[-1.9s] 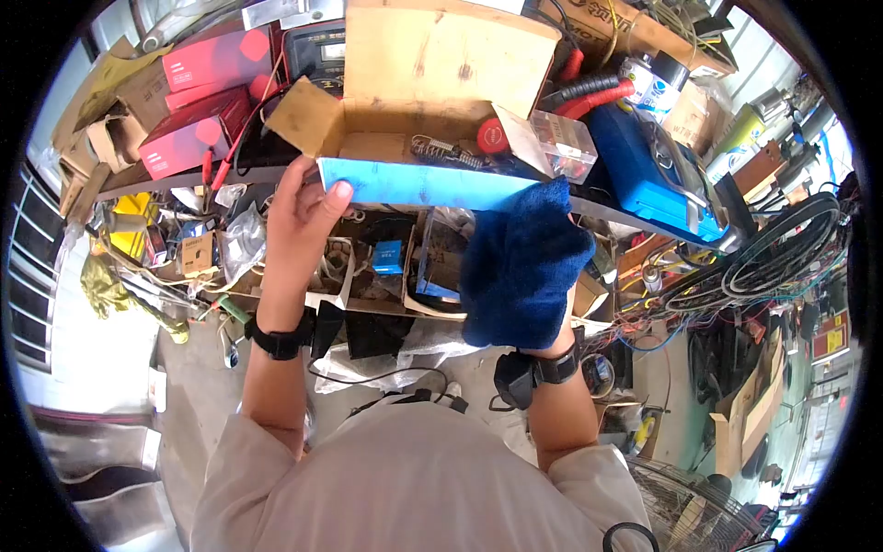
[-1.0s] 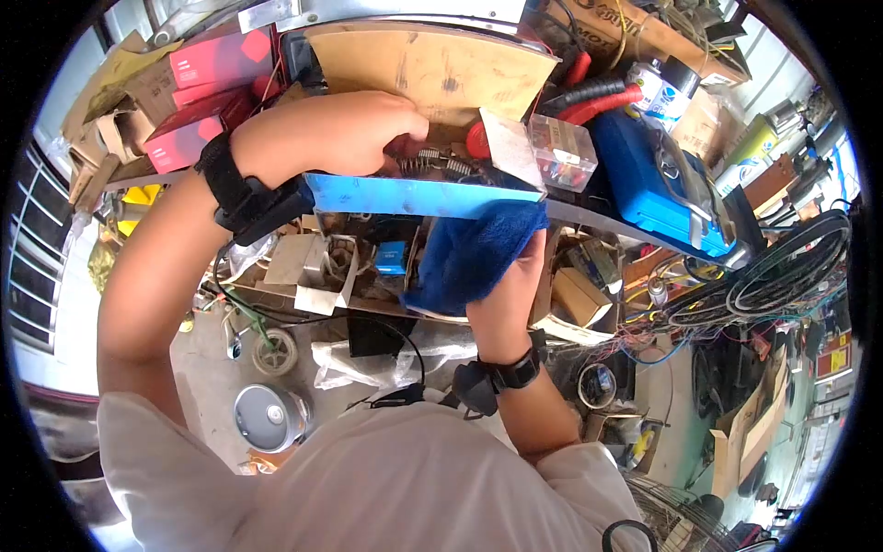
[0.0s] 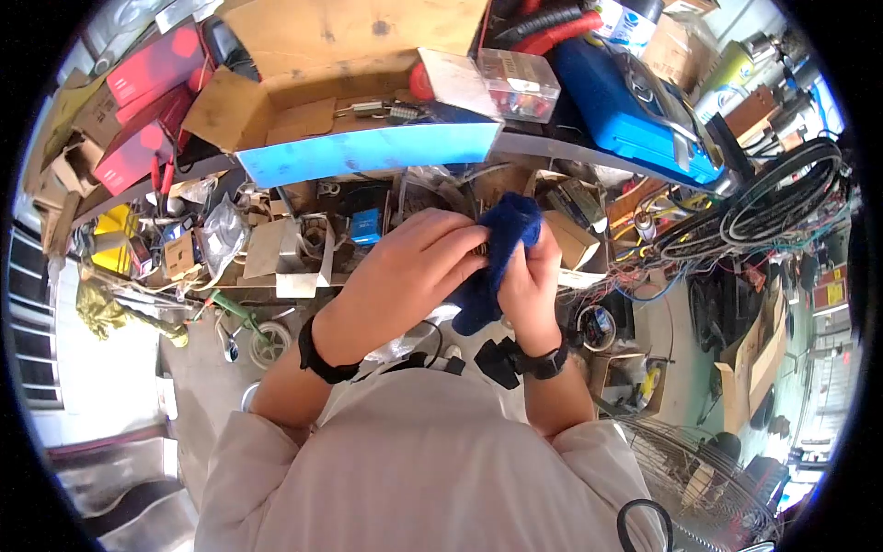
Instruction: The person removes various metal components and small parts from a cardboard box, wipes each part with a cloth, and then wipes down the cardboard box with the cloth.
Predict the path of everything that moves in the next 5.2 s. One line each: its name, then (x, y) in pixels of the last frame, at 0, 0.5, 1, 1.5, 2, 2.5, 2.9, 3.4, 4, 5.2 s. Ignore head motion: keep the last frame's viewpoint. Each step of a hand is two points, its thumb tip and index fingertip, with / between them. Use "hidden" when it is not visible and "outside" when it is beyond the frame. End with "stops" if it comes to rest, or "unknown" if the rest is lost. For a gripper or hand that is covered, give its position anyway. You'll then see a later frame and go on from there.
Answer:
dark blue cloth: (499, 248) (496, 262) (475, 257) (491, 247) (470, 253) (481, 262) (483, 265) (494, 264) (576, 288) hidden
thick silver coil spring: (480, 250) (505, 223) (489, 237) hidden hidden hidden hidden (507, 247) (545, 247) (674, 107)
left hand: (476, 265)/(487, 227) (443, 212)/(445, 231) (432, 212)/(462, 210) (464, 250)/(469, 218) (457, 239)/(454, 229) (466, 241)/(459, 229) (468, 250)/(465, 232) (434, 233)/(434, 206) (530, 259)/(537, 227) (673, 92)/(667, 85)
right hand: (498, 234)/(492, 209) (512, 232)/(511, 221) (500, 253)/(505, 240) (498, 247)/(498, 231) (483, 254)/(486, 239) (491, 257)/(499, 239) (492, 268)/(497, 248) (516, 263)/(528, 242) (623, 283)/(612, 250) unknown

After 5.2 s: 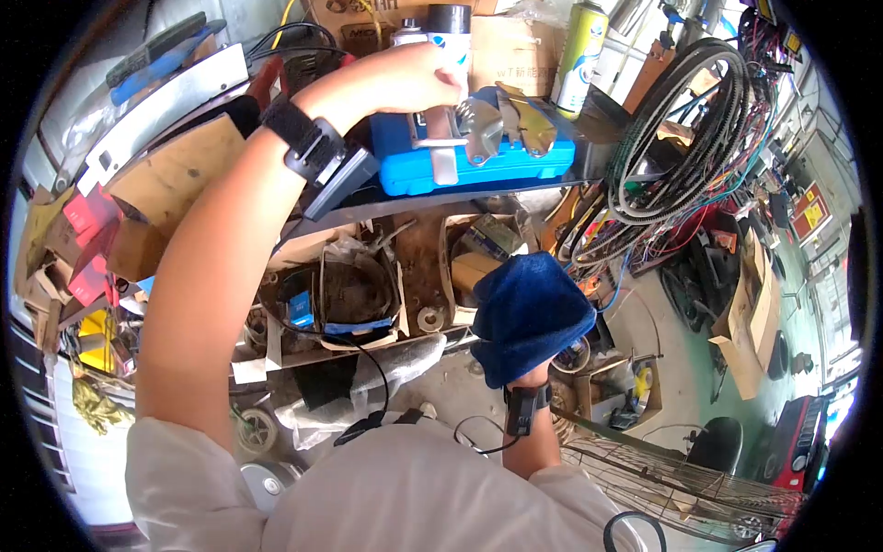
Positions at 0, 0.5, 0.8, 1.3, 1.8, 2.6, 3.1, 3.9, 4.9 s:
dark blue cloth: hidden (501, 317) (511, 321) (450, 327) (402, 342) (337, 352) (319, 345) (330, 338) (338, 339)
short silver hooked spring: hidden hidden hidden hidden hidden (274, 315) (303, 324) hidden (333, 310)
left hand: (459, 99)/(461, 94) (469, 100)/(476, 95) (484, 87)/(490, 79) (150, 231)/(150, 222) (205, 236)/(209, 217) (270, 329)/(259, 313) (304, 352)/(310, 333) (306, 342)/(308, 318) (279, 330)/(280, 300)

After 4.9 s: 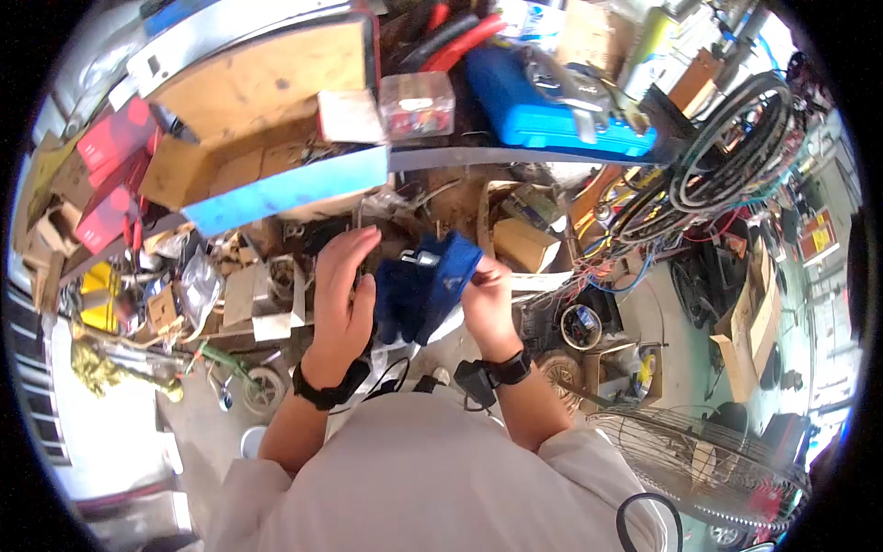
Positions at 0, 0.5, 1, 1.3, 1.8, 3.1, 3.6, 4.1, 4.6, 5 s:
dark blue cloth: (425, 287) (519, 287) (566, 285) (563, 277) (545, 277) (448, 281) (442, 285) (436, 285) (369, 263) (368, 250)
short silver hooked spring: (419, 257) (511, 208) (579, 53) (568, 70) hidden hidden hidden hidden hidden hidden
spring with long wire hook: hidden hidden hidden hidden hidden (290, 147) (260, 143) (201, 103) (335, 252) (337, 252)
left hand: (367, 273)/(379, 238) (477, 208)/(481, 194) (572, 36)/(566, 30) (569, 57)/(564, 51) (607, 38)/(603, 33) (286, 127)/(288, 117) (253, 113)/(273, 97) (184, 74)/(184, 57) (326, 269)/(314, 260) (340, 260)/(325, 257)
right hand: (446, 271)/(440, 260) (533, 267)/(536, 257) (588, 255)/(564, 243) (589, 252)/(563, 240) (584, 254)/(556, 234) (509, 252)/(461, 234) (503, 251)/(456, 234) (496, 248)/(440, 235) (389, 234)/(362, 219) (360, 259)/(362, 228)

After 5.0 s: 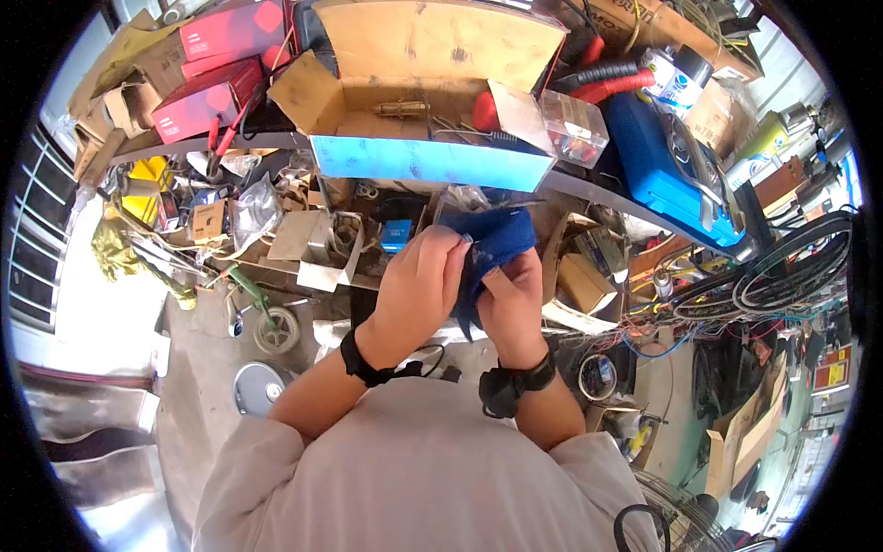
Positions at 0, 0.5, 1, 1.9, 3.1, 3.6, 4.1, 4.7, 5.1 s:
dark blue cloth: (490, 248) (511, 270) (512, 268) (507, 296) (623, 341) (624, 332) (649, 327) (598, 317) (521, 287)
spring with long wire hook: (466, 240) (497, 257) (507, 256) (512, 274) (720, 128) (700, 147) hidden hidden hidden
left hand: (466, 249)/(454, 241) (487, 268)/(470, 251) (503, 269)/(492, 262) (490, 257)/(495, 252) (723, 127)/(714, 123) (700, 144)/(692, 136) (582, 201)/(598, 179) (388, 112)/(399, 88) (401, 118)/(403, 99)
right hand: (479, 254)/(492, 225) (521, 254)/(522, 240) (507, 273)/(508, 247) (517, 280)/(516, 265) (631, 327)/(640, 321) (627, 322)/(636, 319) (694, 365)/(686, 325) (648, 324)/(623, 290) (569, 267)/(514, 244)

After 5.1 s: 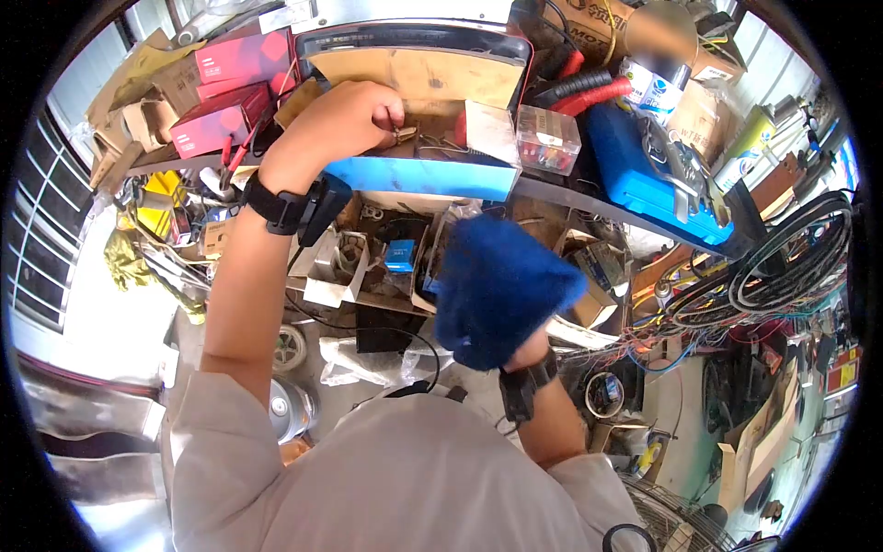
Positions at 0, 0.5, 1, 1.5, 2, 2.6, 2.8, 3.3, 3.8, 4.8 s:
dark blue cloth: (502, 290) (474, 264) (493, 283) (501, 284) (503, 281) (504, 280) (495, 302) (512, 284) (494, 284) (623, 312)
brass cylindrical adjuster: (402, 135) (379, 115) (482, 246) (492, 246) (451, 219) (476, 260) (478, 277) (500, 257) (531, 263) (599, 279)
left hand: (389, 137)/(390, 121) (370, 126)/(365, 96) (476, 255)/(476, 224) (483, 257)/(486, 228) (458, 222)/(467, 208) (471, 270)/(471, 253) (472, 283)/(480, 266) (487, 309)/(488, 284) (471, 265)/(473, 254) (579, 274)/(585, 256)
right hand: (549, 270)/(494, 248) (532, 242)/(469, 212) (505, 256)/(495, 235) (510, 260)/(506, 243) (516, 254)/(501, 234) (494, 272)/(495, 257) (500, 278)/(498, 267) (519, 267)/(520, 249) (488, 286)/(489, 273) (634, 300)/(632, 292)

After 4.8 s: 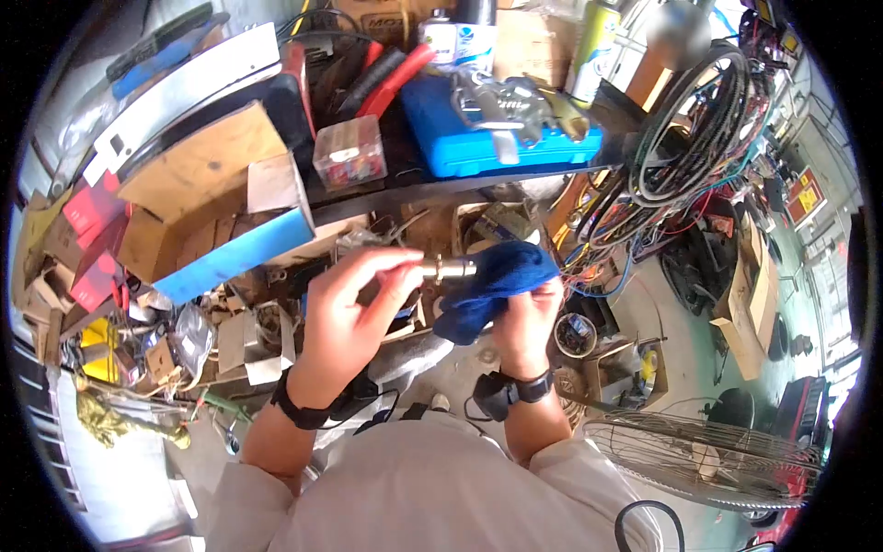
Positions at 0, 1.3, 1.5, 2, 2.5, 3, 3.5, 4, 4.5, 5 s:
dark blue cloth: (497, 283) (550, 297) (582, 281) (520, 276) (430, 300) (357, 311) (330, 306) (357, 304) (366, 312) (374, 309)
brass cylindrical adjuster: (441, 269) (549, 110) (553, 105) hidden hidden hidden hidden hidden hidden hidden
thin dark metal pin: hidden hidden hidden hidden hidden (271, 262) (317, 314) hidden hidden hidden
left hand: (412, 277)/(411, 256) (549, 95)/(550, 97) (571, 53)/(574, 47) (199, 240)/(193, 223) (221, 217)/(227, 203) (264, 289)/(251, 266) (301, 303)/(303, 281) (309, 300)/(334, 291) (353, 327)/(343, 322) (356, 326)/(342, 314)
right hand: (503, 266)/(499, 259) (551, 279)/(556, 268) (598, 276)/(606, 247) (537, 268)/(524, 237) (438, 309)/(419, 282) (336, 294)/(320, 265) (327, 285)/(319, 274) (377, 293)/(369, 280) (372, 310)/(367, 298) (380, 294)/(370, 279)

